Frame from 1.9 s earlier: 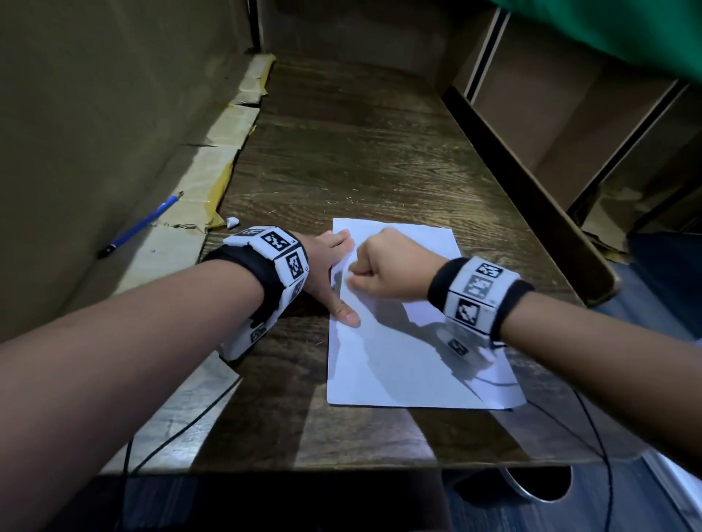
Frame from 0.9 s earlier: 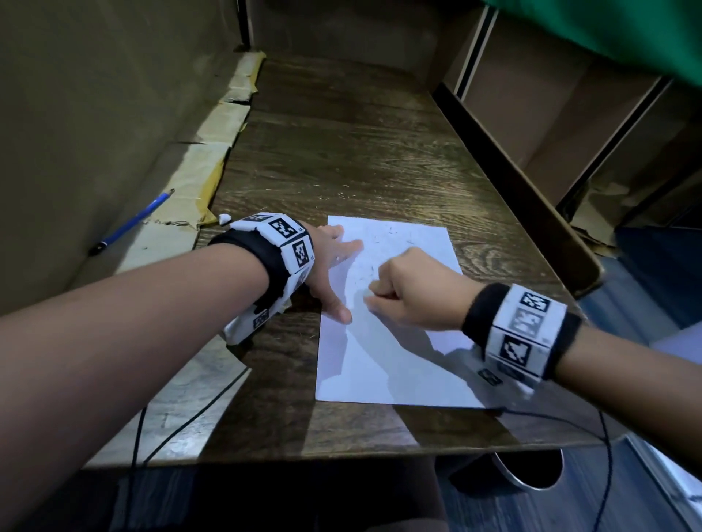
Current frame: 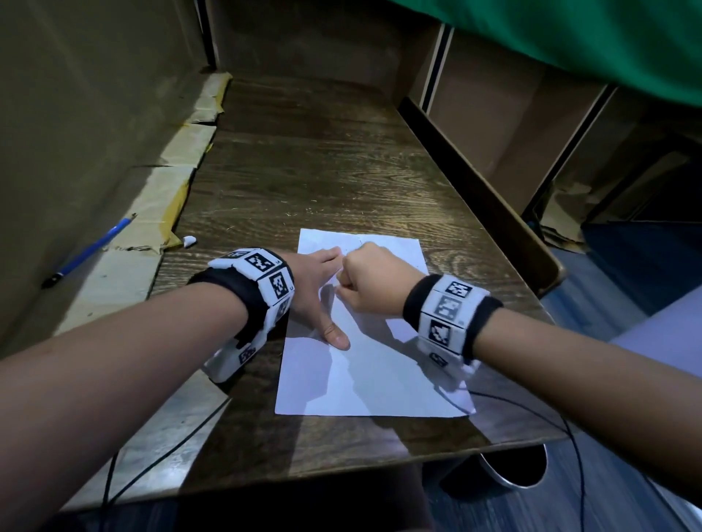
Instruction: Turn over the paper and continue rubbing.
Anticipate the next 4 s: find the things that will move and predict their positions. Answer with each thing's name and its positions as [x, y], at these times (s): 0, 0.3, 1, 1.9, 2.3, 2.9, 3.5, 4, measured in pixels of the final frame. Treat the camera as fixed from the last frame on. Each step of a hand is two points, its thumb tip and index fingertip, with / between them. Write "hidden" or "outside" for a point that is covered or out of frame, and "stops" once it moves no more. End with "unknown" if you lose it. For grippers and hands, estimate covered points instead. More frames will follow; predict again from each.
white paper sheet: [365, 318] [367, 318] [367, 317] [366, 317] [366, 317] [365, 315] [364, 313] [346, 322]
small white eraser: [337, 286] hidden hidden [331, 307] [334, 297] [346, 301] [376, 268] [360, 299]
left hand: [349, 349]/[354, 256] [346, 348]/[353, 258] [346, 345]/[347, 253] [344, 343]/[339, 250] [342, 341]/[337, 249] [345, 343]/[338, 251] [345, 343]/[338, 251] [376, 339]/[362, 253]
right hand: [343, 282]/[368, 292] [343, 275]/[364, 283] [341, 270]/[364, 277] [343, 302]/[369, 304] [347, 295]/[375, 297] [362, 297]/[390, 306] [386, 266]/[410, 274] [368, 300]/[395, 312]

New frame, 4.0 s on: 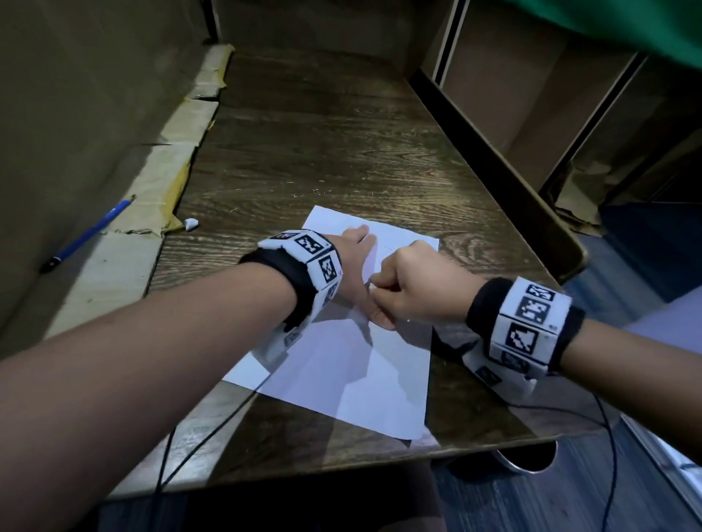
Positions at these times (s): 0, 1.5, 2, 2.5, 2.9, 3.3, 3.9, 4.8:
white paper sheet: [355, 309] [355, 306] [355, 309] [357, 308] [356, 310] [356, 310] [343, 305] [339, 303]
small white eraser: [371, 286] [412, 284] [403, 280] [408, 286] [427, 263] [412, 267] [415, 314] [366, 292]
left hand: [388, 328]/[373, 237] [411, 349]/[404, 251] [411, 347]/[403, 249] [409, 348]/[403, 248] [409, 348]/[403, 249] [409, 349]/[404, 249] [331, 310]/[310, 232] [393, 334]/[341, 236]
right hand: [379, 287]/[408, 300] [416, 286]/[448, 297] [410, 280]/[443, 288] [412, 288]/[446, 296] [428, 264]/[456, 275] [414, 263]/[448, 274] [418, 314]/[452, 315] [373, 289]/[406, 291]

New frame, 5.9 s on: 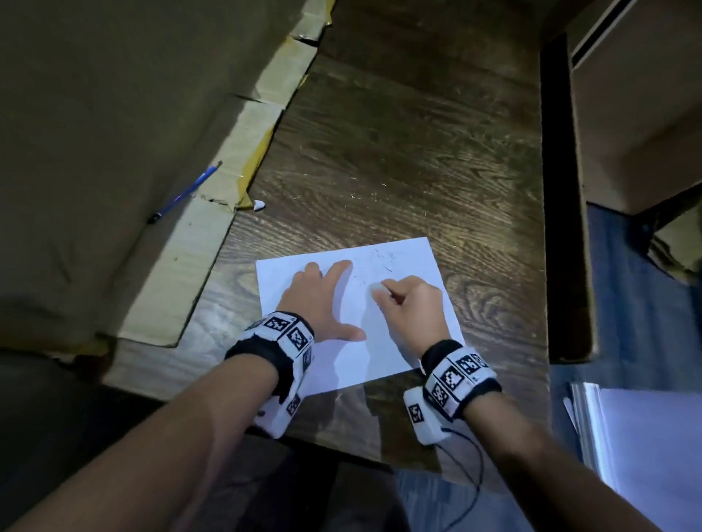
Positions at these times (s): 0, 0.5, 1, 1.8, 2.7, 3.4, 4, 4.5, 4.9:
white paper sheet: [356, 312] [357, 312] [359, 309] [359, 311] [348, 303] [330, 297] stops
small white eraser: [376, 289] [368, 301] [361, 260] [366, 288] [395, 287] [381, 277] [364, 262] [361, 278] [361, 285]
left hand: [366, 336]/[346, 262] [373, 326]/[348, 257] [379, 328]/[351, 255] [375, 327]/[350, 253] [367, 327]/[349, 248] [387, 316]/[356, 244] [387, 306]/[356, 241] [370, 295]/[355, 240] [363, 296]/[354, 240]
right hand: [381, 289]/[401, 312] [370, 304]/[387, 323] [360, 264]/[376, 282] [367, 295]/[379, 309] [397, 289]/[407, 311] [388, 282]/[385, 278] [367, 265]/[368, 267] [363, 283]/[370, 292] [362, 288]/[367, 297]

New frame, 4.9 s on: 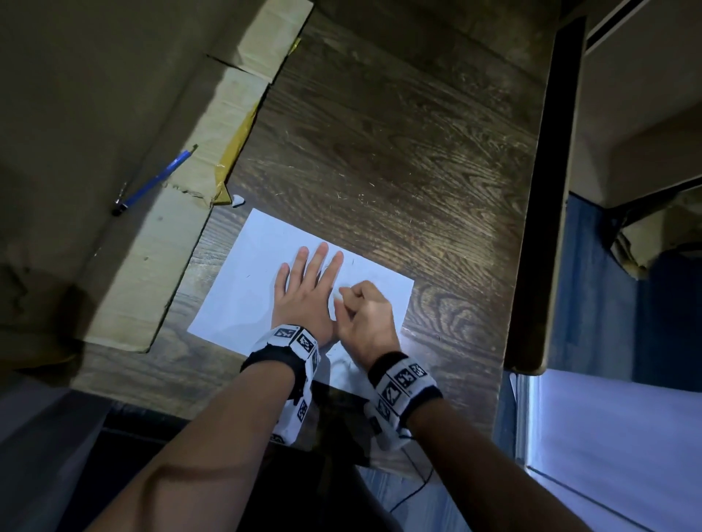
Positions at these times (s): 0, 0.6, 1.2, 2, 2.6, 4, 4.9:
white paper sheet: [303, 305] [303, 304] [307, 305] [307, 303] [306, 303] [332, 294] [332, 294]
small white eraser: [339, 295] [350, 268] [351, 269] [349, 262] [352, 285] [379, 300] [378, 290]
left hand: [340, 304]/[336, 248] [362, 312]/[338, 249] [364, 313]/[336, 248] [363, 312]/[336, 249] [363, 310]/[335, 247] [377, 357]/[375, 280] [378, 360]/[373, 274]
right hand: [340, 299]/[344, 306] [350, 272]/[353, 280] [351, 274]/[353, 284] [351, 264]/[353, 271] [354, 285]/[359, 292] [380, 304]/[379, 305] [379, 292]/[378, 287]

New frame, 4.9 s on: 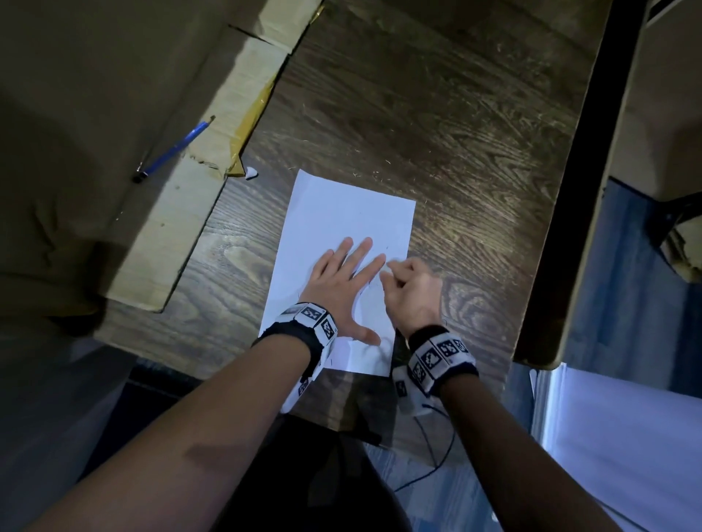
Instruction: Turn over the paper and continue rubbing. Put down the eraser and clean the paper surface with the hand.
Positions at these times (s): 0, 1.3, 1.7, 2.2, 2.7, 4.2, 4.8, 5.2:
white paper sheet: [339, 271] [343, 270] [339, 272] [347, 276] [366, 305] [386, 318] stops
small white eraser: [386, 270] [392, 330] [383, 330] [372, 330] [419, 257] [409, 252] [408, 245] [401, 246]
left hand: [381, 339]/[382, 253] [391, 262]/[382, 203] [362, 248]/[329, 188] [347, 236]/[302, 188] [304, 343]/[274, 346] [399, 289]/[406, 240] [394, 294]/[416, 228] [393, 289]/[417, 226]
right hand: [386, 272]/[387, 267] [389, 334]/[392, 326] [377, 355]/[374, 350] [368, 336]/[371, 326] [420, 264]/[416, 256] [408, 251]/[409, 254] [411, 249]/[416, 261] [400, 254]/[402, 266]

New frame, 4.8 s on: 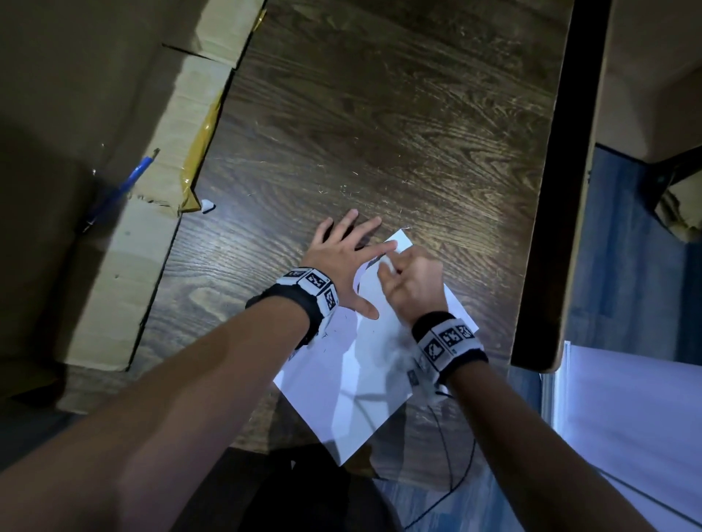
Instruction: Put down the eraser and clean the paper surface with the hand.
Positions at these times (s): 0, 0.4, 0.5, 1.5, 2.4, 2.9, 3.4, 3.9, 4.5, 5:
white paper sheet: [372, 342] [372, 342] [372, 341] [370, 344] [360, 329] [350, 318] stops
small white eraser: [385, 262] [377, 265] [368, 272] [384, 261] [384, 262] [349, 260] [334, 280] [329, 275] [332, 263] [330, 295]
left hand: [376, 316]/[393, 242] [374, 310]/[393, 240] [373, 306]/[393, 240] [371, 290]/[350, 254] [321, 264]/[319, 262] [337, 316]/[322, 235] [335, 309]/[327, 230] [327, 308]/[325, 231] [327, 311]/[327, 231] [328, 303]/[324, 228]
right hand: [389, 266]/[395, 279] [377, 274]/[381, 286] [373, 281]/[378, 293] [384, 266]/[384, 257] [385, 264]/[389, 257] [349, 267]/[351, 270] [335, 287]/[340, 298] [330, 284]/[337, 291] [333, 267]/[342, 271] [332, 300]/[340, 310]

